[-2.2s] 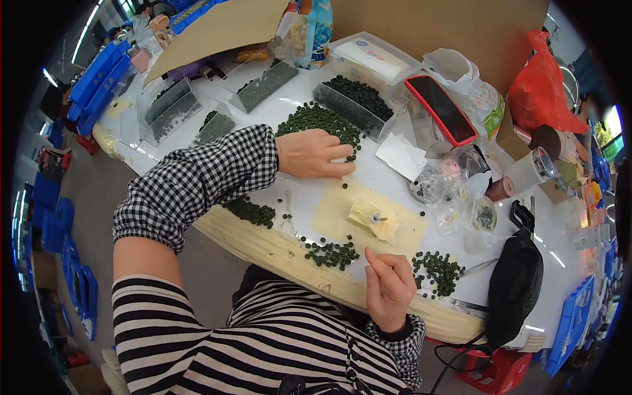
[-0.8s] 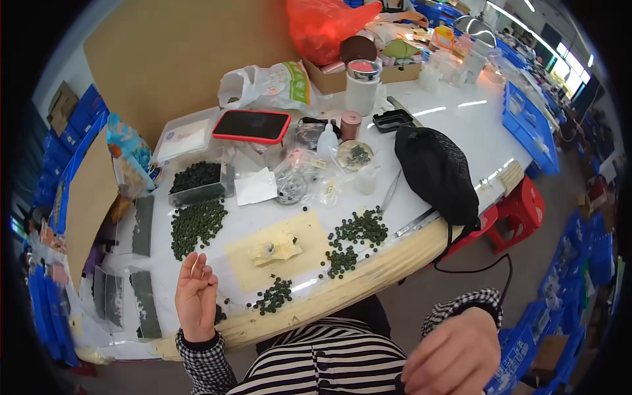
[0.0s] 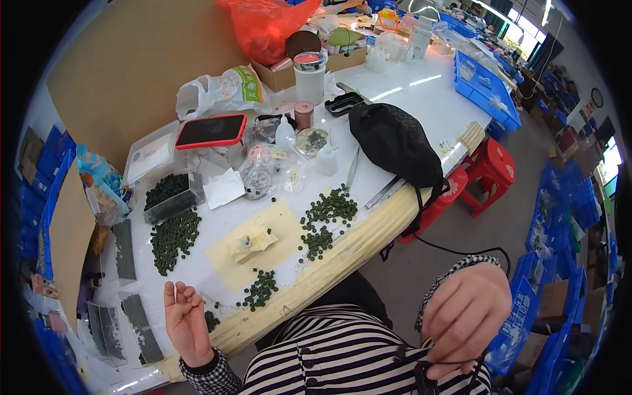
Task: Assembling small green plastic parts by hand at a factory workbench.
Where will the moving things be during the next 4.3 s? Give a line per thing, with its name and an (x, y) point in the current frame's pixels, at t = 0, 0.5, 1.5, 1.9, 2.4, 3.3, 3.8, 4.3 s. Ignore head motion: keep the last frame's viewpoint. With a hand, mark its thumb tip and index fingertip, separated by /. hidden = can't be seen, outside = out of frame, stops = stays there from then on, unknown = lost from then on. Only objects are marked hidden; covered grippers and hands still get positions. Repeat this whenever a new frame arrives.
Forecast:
small white stick: (175, 293) (185, 296) (226, 290) (229, 287) (234, 282) (207, 293) stops
left hand: (190, 306)/(171, 279) (195, 312)/(176, 284) (206, 285)/(217, 276) (205, 284)/(219, 273) (214, 287)/(229, 275) (224, 297)/(239, 290) (231, 299)/(243, 294) (219, 299)/(224, 288)
right hand: (467, 369)/(446, 362) (400, 349)/(375, 335) (252, 317)/(241, 307) (253, 307)/(246, 299) (249, 299)/(236, 289) (245, 305)/(240, 297) (245, 308)/(230, 294) (298, 256)/(291, 248)

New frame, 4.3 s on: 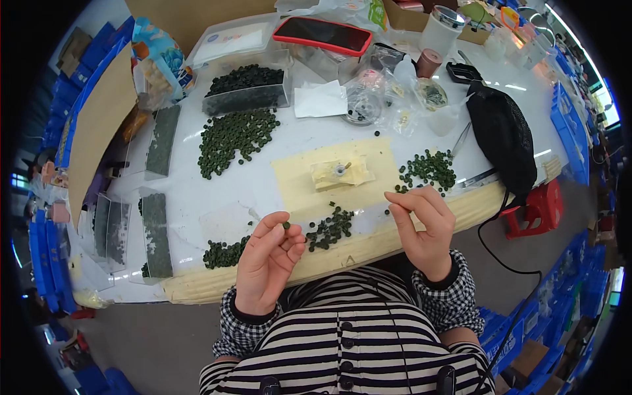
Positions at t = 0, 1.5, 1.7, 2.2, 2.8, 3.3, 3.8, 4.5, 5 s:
small round green plastic part: (286, 225) (338, 230) (339, 229) (335, 228) (335, 213) (334, 209) (338, 214) stops
left hand: (276, 227)/(286, 214) (333, 241)/(333, 222) (332, 241)/(333, 221) (329, 239)/(329, 219) (331, 223)/(329, 206) (329, 222)/(326, 207) (332, 226)/(334, 211) stops
right hand: (392, 207)/(393, 196) (347, 232)/(348, 225) (347, 232)/(346, 224) (343, 230)/(341, 221) (348, 225)/(337, 209) (347, 224)/(337, 205) (349, 230)/(338, 212) stops

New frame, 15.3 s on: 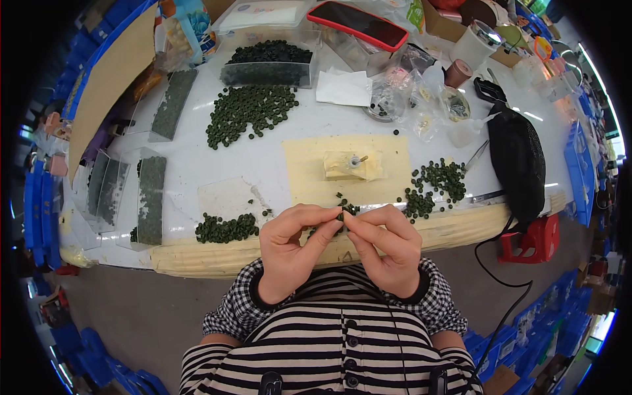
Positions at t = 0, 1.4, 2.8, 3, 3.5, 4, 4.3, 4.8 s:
small round green plastic part: (341, 216) (283, 186) (330, 183) (331, 184) (338, 191) (340, 192) (335, 188) (334, 186)
needle applicator with tan handle: (362, 159) (362, 159) (362, 159) (365, 159) (365, 176) (361, 176) (380, 155) (362, 158)
left hand: (333, 227)/(336, 211) (271, 193)/(281, 181) (320, 189)/(329, 174) (318, 189)/(330, 174) (324, 193)/(341, 181) (326, 193)/(342, 182) (328, 195)/(335, 179) (325, 195)/(324, 177)
right hand: (350, 233)/(346, 215) (434, 209)/(435, 214) (379, 164)/(380, 152) (373, 166)/(376, 155) (378, 173)/(373, 167) (374, 174)/(371, 170) (391, 156)/(393, 152) (370, 167)/(371, 151)

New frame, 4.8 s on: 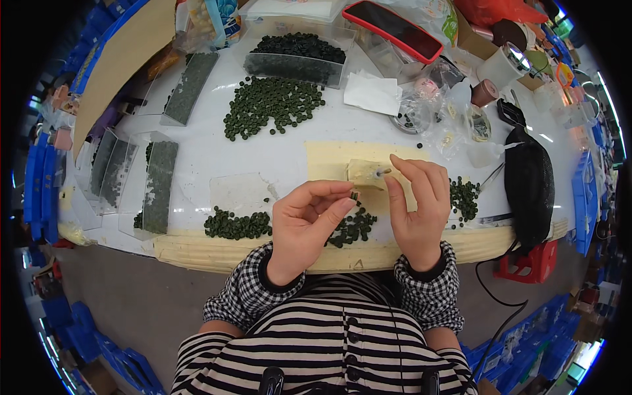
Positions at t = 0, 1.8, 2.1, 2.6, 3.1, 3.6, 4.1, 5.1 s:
small round green plastic part: (354, 196) (360, 202) (359, 203) (363, 203) (364, 204) (364, 206) (366, 206) (288, 182)
left hand: (345, 204)/(345, 185) (351, 211)/(354, 198) (352, 211)/(356, 197) (355, 212)/(358, 198) (355, 213)/(358, 198) (357, 215)/(358, 202) (357, 215)/(360, 199) (279, 185)/(281, 177)
right hand: (392, 180)/(396, 164) (366, 221)/(363, 200) (365, 222)/(362, 201) (368, 223)/(366, 201) (370, 223)/(368, 202) (370, 225)/(368, 204) (371, 225)/(370, 204) (380, 222)/(378, 202)

